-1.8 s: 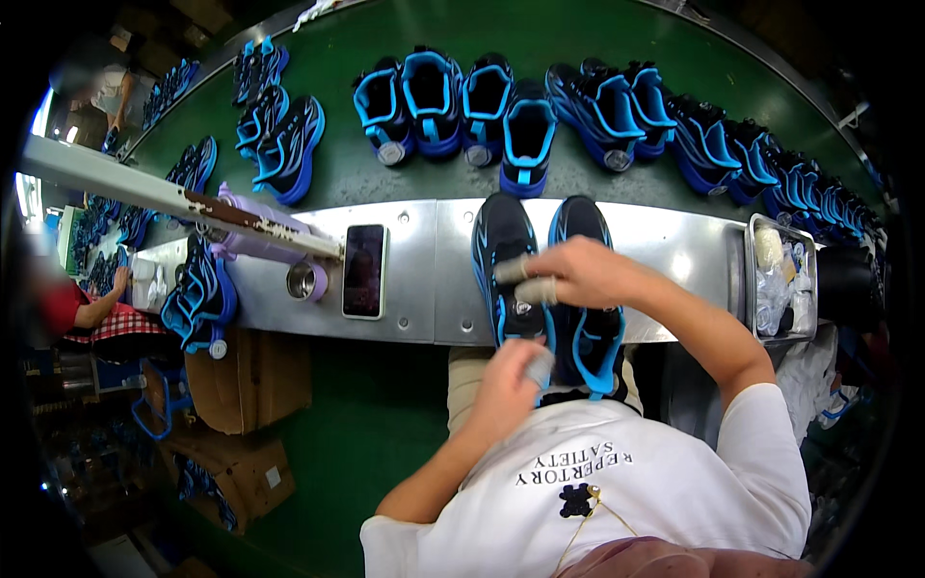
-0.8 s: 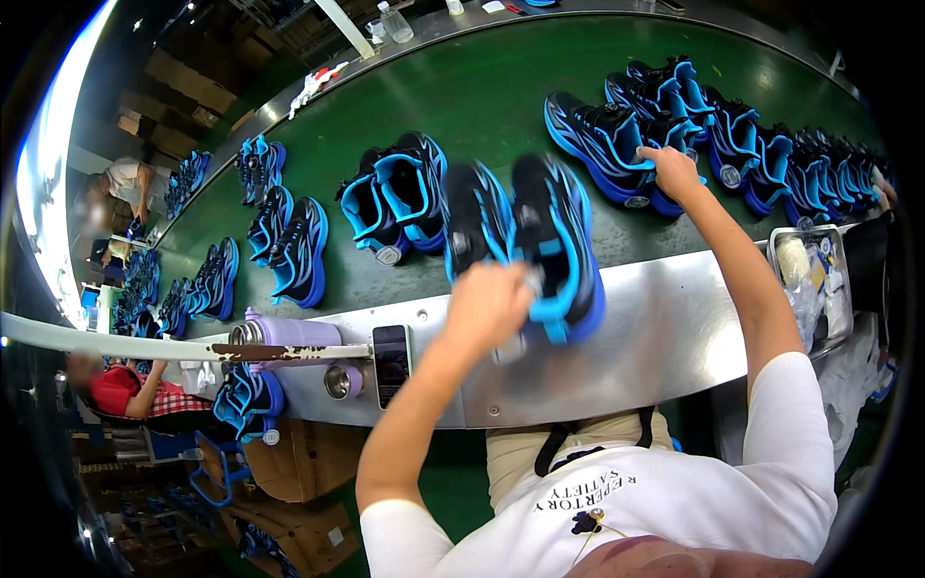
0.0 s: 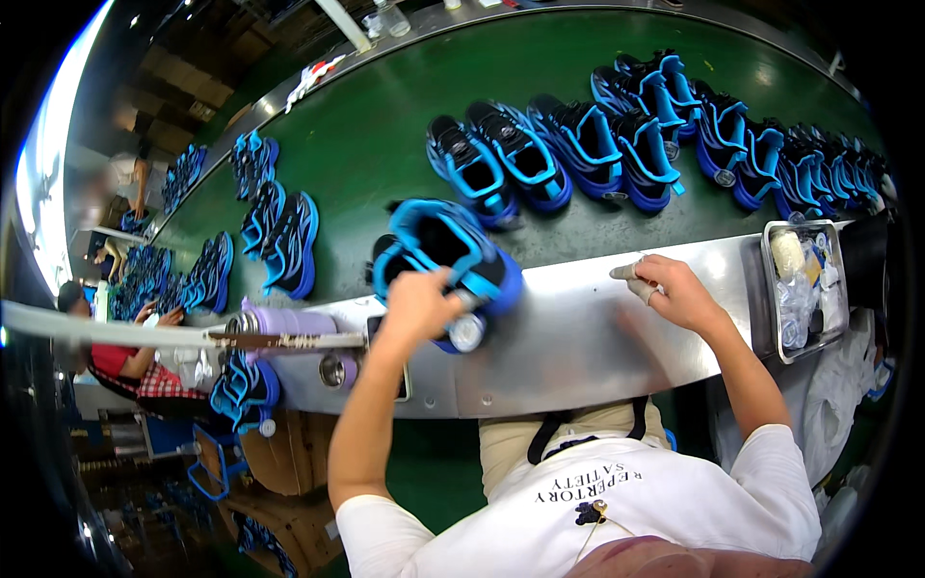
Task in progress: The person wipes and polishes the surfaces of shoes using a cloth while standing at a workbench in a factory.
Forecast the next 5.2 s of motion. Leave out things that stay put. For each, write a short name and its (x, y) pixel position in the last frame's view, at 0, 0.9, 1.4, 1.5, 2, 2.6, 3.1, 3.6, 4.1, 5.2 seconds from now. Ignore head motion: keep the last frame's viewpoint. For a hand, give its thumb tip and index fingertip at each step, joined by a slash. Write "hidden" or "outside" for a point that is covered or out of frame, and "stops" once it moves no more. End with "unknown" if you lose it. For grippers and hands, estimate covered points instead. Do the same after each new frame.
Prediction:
black and blue sneaker: (393, 266) (506, 357) (510, 351) (508, 352) (514, 353) (525, 356) (528, 360) (528, 359) (538, 362) (538, 362)
black and blue sneaker: (457, 254) (578, 346) (578, 347) (580, 344) (583, 342) (588, 344) (595, 351) (595, 352) (600, 349) (612, 342)
left hand: (476, 296)/(451, 289) (514, 384)/(531, 353) (543, 370)/(541, 358) (525, 376)/(537, 345) (522, 384)/(537, 360) (510, 393)/(534, 358) (527, 401)/(535, 363) (531, 393)/(548, 376) (609, 412)/(622, 391) (625, 395)/(637, 392)
right hand: (637, 291)/(626, 278) (607, 359)/(576, 326) (592, 357)/(564, 334) (610, 354)/(582, 332) (612, 368)/(581, 343) (606, 391)/(587, 375) (616, 371)/(593, 348) (613, 384)/(601, 368) (629, 376)/(579, 358) (634, 381)/(585, 370)

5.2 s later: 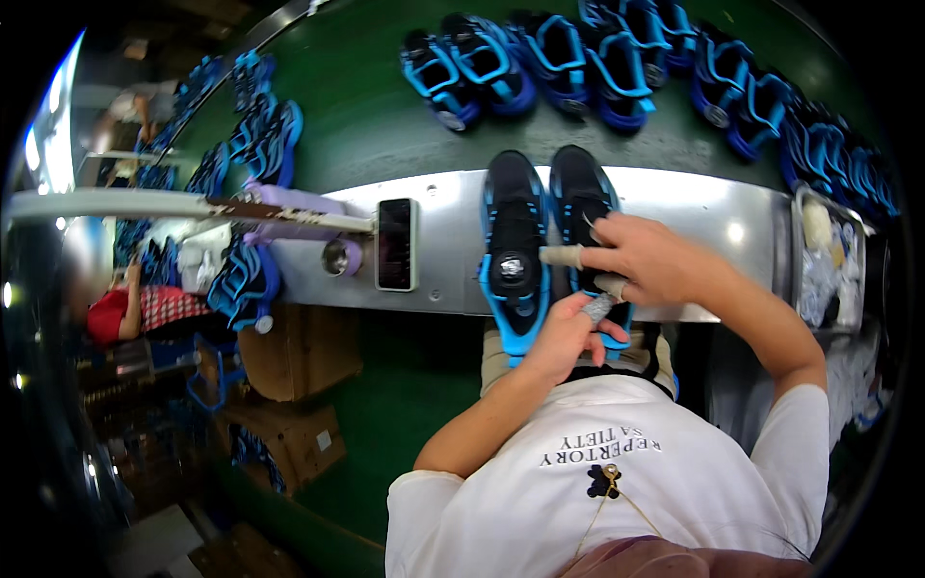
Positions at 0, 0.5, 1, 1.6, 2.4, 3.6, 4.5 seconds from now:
black and blue sneaker: (515, 246) (515, 246) (523, 246) (530, 249) (535, 249) (535, 249) (558, 252)
black and blue sneaker: (587, 238) (581, 248) (591, 248) (605, 254) (616, 246) (633, 246) (664, 266)
left hand: (599, 304)/(613, 305) (516, 272)/(517, 246) (521, 288)/(540, 265) (527, 300)/(555, 276) (620, 318)/(636, 302) (629, 318)/(646, 307) (571, 297)/(563, 257)
right hand: (608, 287)/(555, 259) (607, 283)/(592, 253) (619, 289)/(594, 250) (632, 288)/(607, 259) (633, 291)/(573, 277) (633, 300)/(582, 273) (519, 198)/(510, 151)

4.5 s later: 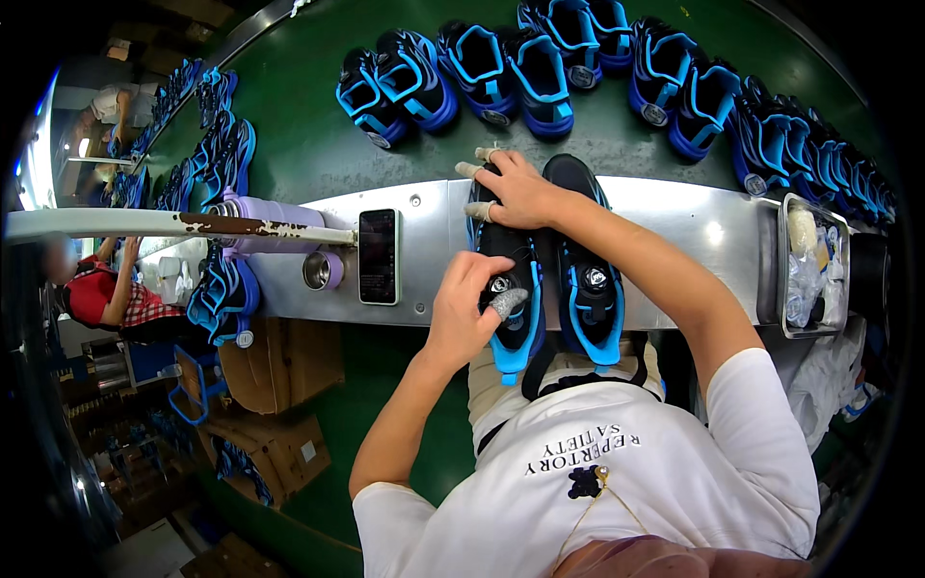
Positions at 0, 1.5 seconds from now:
left hand: (518, 301)/(507, 264) (526, 297)/(524, 251)
right hand: (470, 211)/(462, 167) (493, 204)/(475, 172)

